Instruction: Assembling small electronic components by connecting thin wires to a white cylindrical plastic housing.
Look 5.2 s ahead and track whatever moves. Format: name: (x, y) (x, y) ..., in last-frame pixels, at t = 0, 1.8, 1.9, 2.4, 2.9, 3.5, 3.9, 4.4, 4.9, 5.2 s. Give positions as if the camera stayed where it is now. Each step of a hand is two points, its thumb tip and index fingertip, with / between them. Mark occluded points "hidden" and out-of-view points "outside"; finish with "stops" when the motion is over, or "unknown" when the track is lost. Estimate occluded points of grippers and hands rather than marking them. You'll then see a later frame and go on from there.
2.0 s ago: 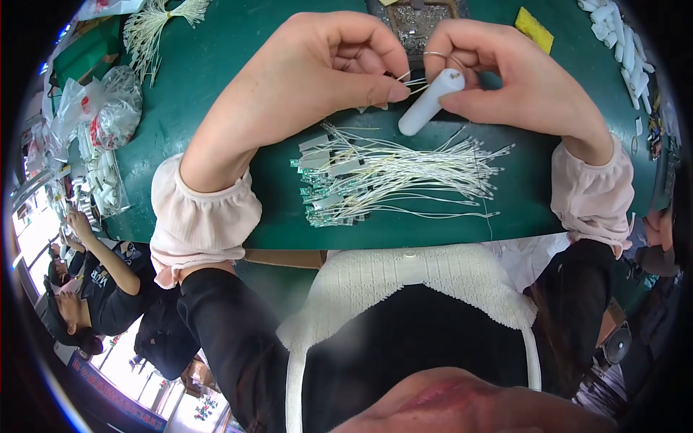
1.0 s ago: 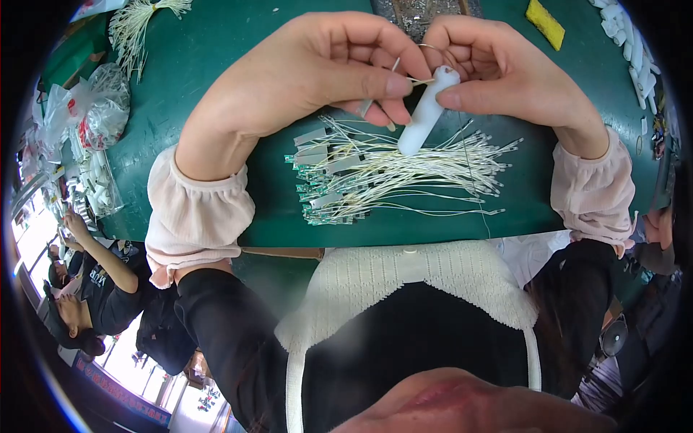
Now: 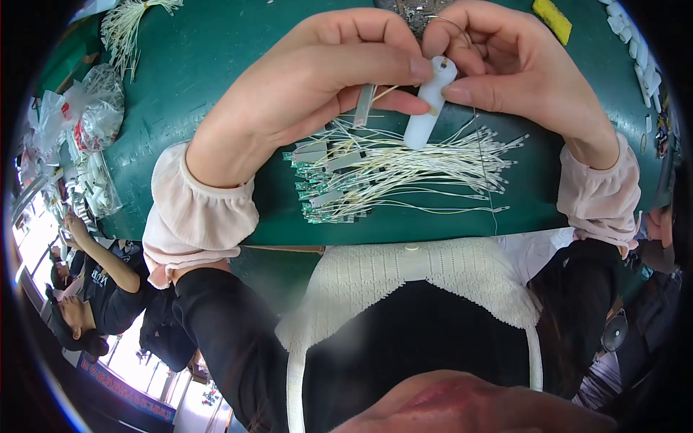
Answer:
white cylindrical plastic housing: (429, 103) (433, 56) (423, 59) (432, 73) (430, 80) (443, 89) (438, 79) (435, 74) stops
small circuit board with thin wires: (365, 105) (362, 46) (353, 52) (369, 72) (363, 58) (416, 39) hidden hidden hidden hidden
thin solder wire: (460, 28) (487, 90) (485, 92) (477, 32) (478, 36) (486, 43) (481, 34) stops
left hand: (403, 62)/(410, 70) outside (392, 7)/(406, 14) (402, 24)/(407, 23) (372, 11)/(381, 23) (392, 49)/(393, 29) (403, 53)/(400, 40) (405, 39)/(402, 36) (397, 43)/(393, 32) (399, 23)/(399, 25)
right hand: (457, 114)/(449, 86) (467, 14)/(472, 14) (469, 12)/(473, 12) (436, 70)/(439, 25) (436, 79)/(437, 35) (464, 107)/(459, 64) (443, 80)/(424, 41) (448, 68)/(422, 27) stops

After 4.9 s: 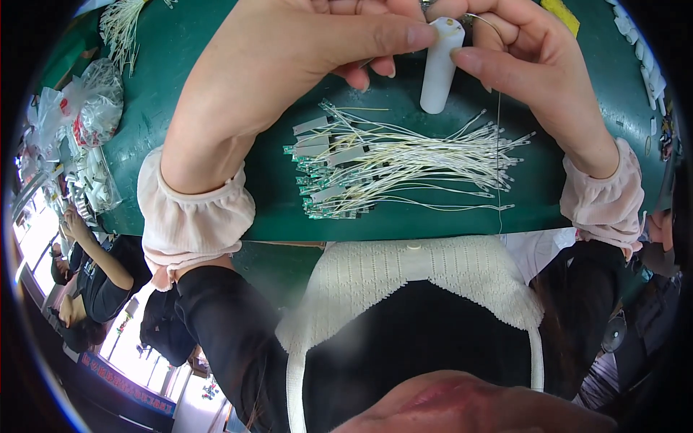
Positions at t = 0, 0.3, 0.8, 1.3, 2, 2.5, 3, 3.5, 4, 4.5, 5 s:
white cylindrical plastic housing: (441, 66) (440, 65) (440, 69) (435, 60) (427, 49) (427, 43) (427, 41) (435, 42) (433, 43) (433, 51) (386, 103)
small circuit board with thin wires: hidden hidden (371, 50) (368, 40) (369, 24) (365, 18) (360, 19) (372, 17) (369, 15) (371, 22) (324, 91)
thin solder wire: (489, 25) (490, 26) (492, 30) (493, 95) (499, 83) (497, 78) (497, 79) (501, 79) (500, 74) (497, 79) (476, 99)
left hand: (405, 34)/(400, 23) (406, 14)/(406, 16) (405, 16)/(414, 17) (408, 6)/(412, 6) outside outside outside outside outside outside (350, 54)/(349, 51)
right hand: (455, 63)/(429, 17) (456, 63)/(429, 14) (453, 67)/(438, 17) (468, 33)/(458, 3) (470, 2)/(478, 2) outside outside (514, 12)/(503, 0) outside outside (461, 25)/(475, 23)

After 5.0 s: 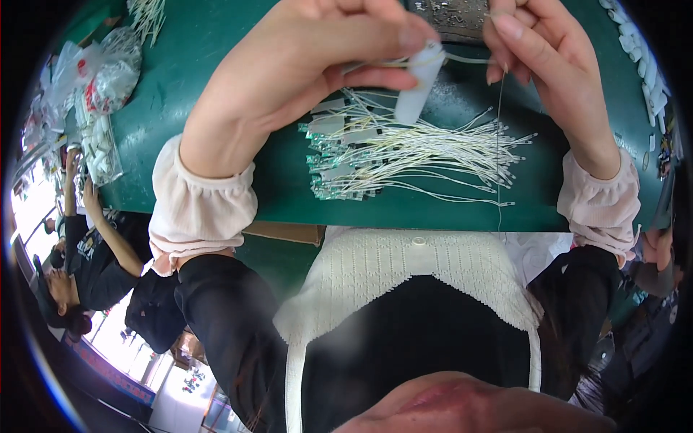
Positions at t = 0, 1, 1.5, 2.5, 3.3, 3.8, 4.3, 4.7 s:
thin solder wire: (501, 87) hidden hidden (480, 111) (514, 58) (516, 55) (522, 92) (508, 76)
white cylindrical plastic housing: hidden hidden (629, 78) (527, 74) (471, 87) (488, 89) (468, 57) (474, 39)
small circuit board with thin wires: hidden hidden hidden hidden (435, 96) (432, 90) (407, 50) (413, 28)
left hand: (392, 35)/(390, 33) (243, 210)/(235, 192) (275, 251)/(282, 222) (366, 73)/(381, 62) (461, 77)/(460, 69) (477, 59)/(471, 65) (440, 11)/(442, 16) outside/(437, 2)
right hand: (493, 22)/(504, 24) (622, 68)/(628, 65) (634, 93)/(639, 83) (544, 64)/(547, 49) (471, 97)/(483, 59) (471, 78)/(496, 45) (505, 22)/(512, 24) (494, 11)/(504, 9)

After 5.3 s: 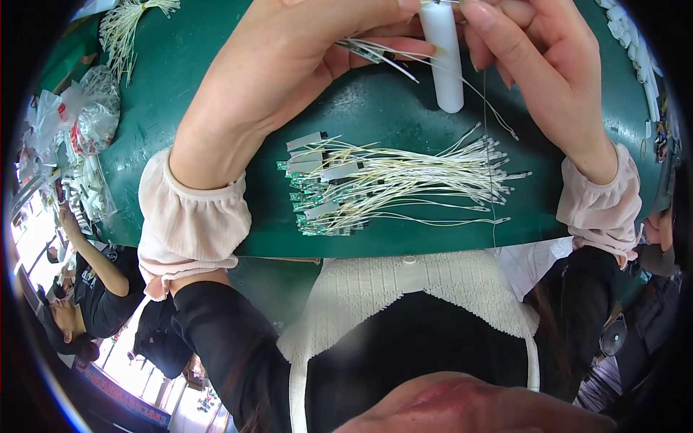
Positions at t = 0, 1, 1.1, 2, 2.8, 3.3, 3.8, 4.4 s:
thin solder wire: (485, 87) (491, 51) (493, 50) (478, 41) (485, 50) (497, 84) stops
white cylindrical plastic housing: (443, 56) (447, 80) (449, 78) (443, 84) (447, 79) (440, 63) (448, 59) (446, 68)
small circuit board with thin wires: (365, 51) (384, 94) (386, 91) (415, 73) (393, 74) (395, 47) (401, 37) (397, 46)
left hand: outside/(391, 3) (413, 76)/(418, 74) (406, 74)/(411, 74) (374, 71)/(398, 49) (409, 43)/(413, 41) (405, 11)/(404, 15) outside/(411, 2) (403, 9)/(409, 15)
right hand: (467, 12)/(473, 3) (446, 72)/(453, 33) (445, 71)/(454, 34) (440, 84)/(425, 34) (453, 75)/(433, 32) (514, 13)/(513, 10) unknown

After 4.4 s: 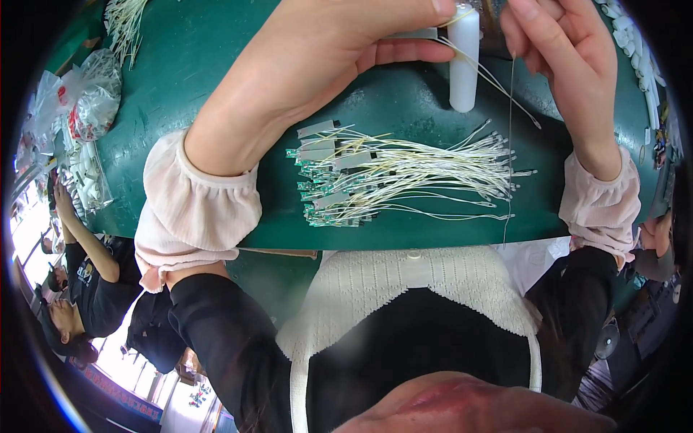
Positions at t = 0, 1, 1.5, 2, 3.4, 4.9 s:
thin solder wire: (512, 81) hidden hidden hidden hidden (538, 153)
white cylindrical plastic housing: hidden hidden hidden hidden (587, 98) (483, 85)
left hand: (426, 1)/(431, 7) (180, 242)/(179, 237) (190, 236)/(188, 226) (190, 234)/(189, 230) (219, 219)/(211, 184) (345, 161)/(343, 157)
right hand: outside (638, 94)/(648, 88) (639, 86)/(642, 75) (621, 59)/(627, 72) (630, 84)/(634, 74) (471, 99)/(478, 87)

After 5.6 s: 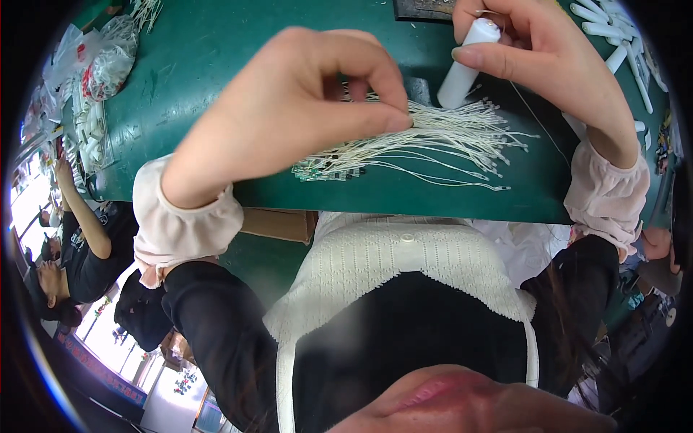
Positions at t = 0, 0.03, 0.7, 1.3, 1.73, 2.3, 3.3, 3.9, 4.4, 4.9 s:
thin solder wire: (531, 111) (531, 112) (501, 14) (492, 15) (534, 82) (529, 55) outside outside stops
white cylindrical plastic housing: (467, 64) (471, 67) (451, 77) (446, 75) (441, 32) (453, 27) (449, 33) (444, 41) stops
small circuit board with thin wires: (390, 147) (390, 147) (409, 65) (393, 66) (386, 11) (389, 4) (382, 11) (383, 16) (424, 0) (469, 40)
left hand: (382, 113)/(377, 109) (388, 118)/(382, 116) (426, 44)/(421, 35) (429, 43)/(429, 37) outside outside outside (414, 17)/(413, 6) (380, 4)/outside (379, 19)/(405, 5)
right hand: (451, 57)/(472, 48) (451, 58)/(472, 48) (458, 75)/(477, 33) (462, 66)/(477, 25) outside outside (456, 11)/outside (448, 27)/outside (448, 31)/outside (454, 24)/outside

